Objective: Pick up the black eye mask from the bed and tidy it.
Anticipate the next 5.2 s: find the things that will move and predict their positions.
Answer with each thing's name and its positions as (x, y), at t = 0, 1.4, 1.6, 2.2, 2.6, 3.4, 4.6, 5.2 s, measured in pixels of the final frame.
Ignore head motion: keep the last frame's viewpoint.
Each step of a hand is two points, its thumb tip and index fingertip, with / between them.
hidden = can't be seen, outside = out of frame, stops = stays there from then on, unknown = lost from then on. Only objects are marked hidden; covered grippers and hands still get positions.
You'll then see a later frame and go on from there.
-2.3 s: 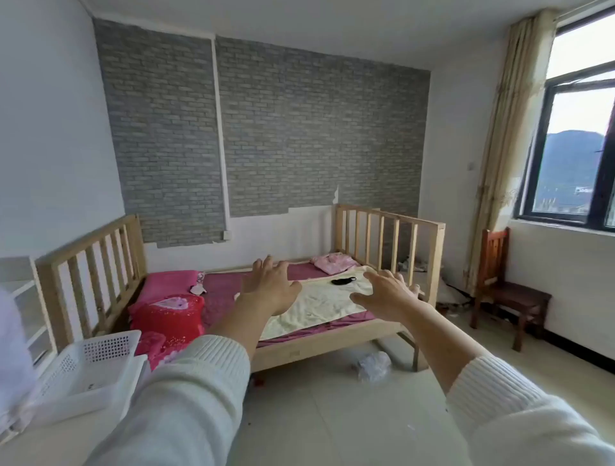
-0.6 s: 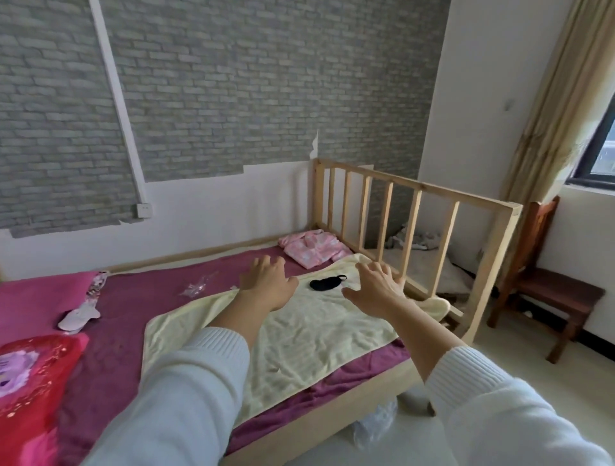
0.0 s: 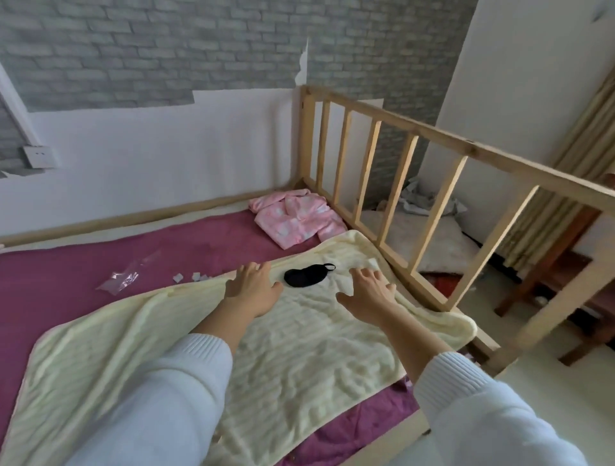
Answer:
black and lavender eye mask: (307, 276) (309, 270) (311, 252) (313, 209) (306, 219) (304, 197) (307, 185) (274, 223)
left hand: (278, 280)/(267, 269) (301, 277)/(299, 278) (304, 255)/(301, 263) (299, 193)/(299, 200) (294, 219)/(290, 202) (284, 214)/(271, 214) (281, 197)/(271, 193) (267, 258)/(270, 261)
right hand: (335, 292)/(350, 271) (320, 274)/(318, 273) (324, 258)/(323, 261) (320, 209)/(316, 195) (331, 217)/(313, 207) (360, 157)/(352, 159) (316, 194)/(314, 198) (284, 239)/(284, 239)

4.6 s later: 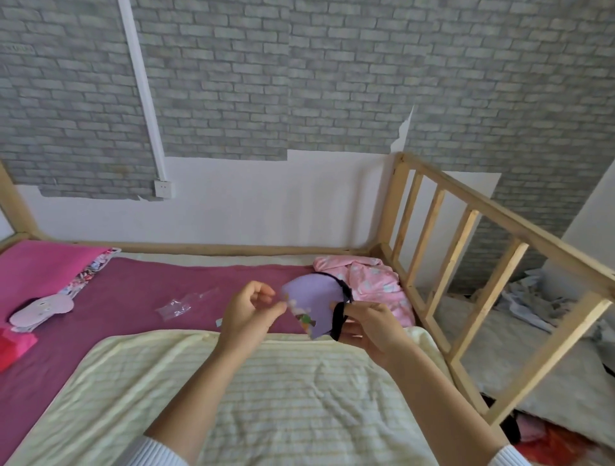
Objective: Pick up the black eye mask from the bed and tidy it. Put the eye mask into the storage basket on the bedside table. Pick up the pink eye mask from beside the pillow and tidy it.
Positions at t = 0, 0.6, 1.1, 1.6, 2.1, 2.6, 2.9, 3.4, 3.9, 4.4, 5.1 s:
black and lavender eye mask: (315, 303) (267, 337) outside hidden hidden hidden hidden hidden hidden hidden hidden
left hand: (287, 304)/(277, 297) (247, 377)/(248, 385) outside unknown
right hand: (335, 309)/(331, 314) (283, 352)/(282, 353) outside unknown

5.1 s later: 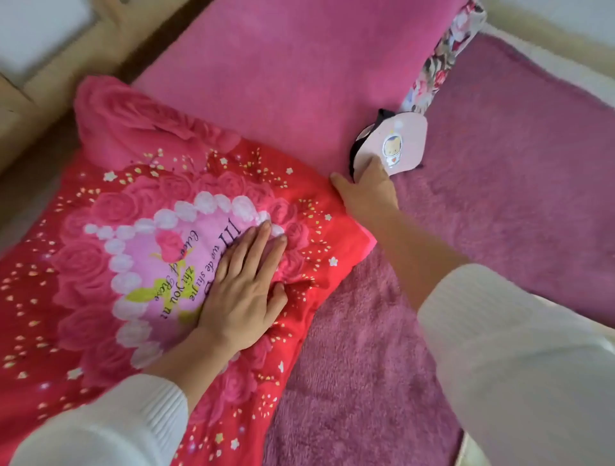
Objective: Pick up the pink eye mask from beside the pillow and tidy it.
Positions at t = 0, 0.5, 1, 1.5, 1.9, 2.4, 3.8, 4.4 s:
pink eye mask with black lining: (391, 146) (408, 150) hidden hidden hidden hidden hidden hidden
left hand: (279, 289)/(277, 239) (300, 285)/(280, 223) unknown
right hand: (333, 175)/(358, 169) (434, 168)/(417, 179) unknown

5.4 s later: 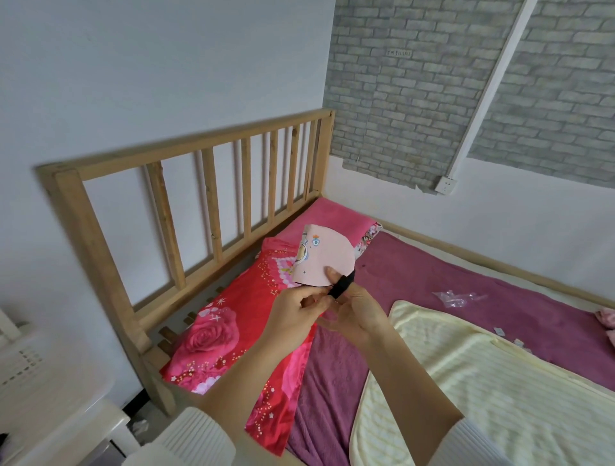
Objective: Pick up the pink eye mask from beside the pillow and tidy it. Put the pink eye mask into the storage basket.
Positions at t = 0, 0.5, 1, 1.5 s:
pink eye mask with black lining: (324, 257) (337, 275) (205, 329) (1, 406)
left hand: (331, 297)/(340, 290) (295, 287)/(297, 293) (178, 332)/(175, 332) outside
right hand: (323, 274)/(315, 279) (348, 291)/(346, 287) (214, 334)/(209, 334) (27, 392)/(35, 389)

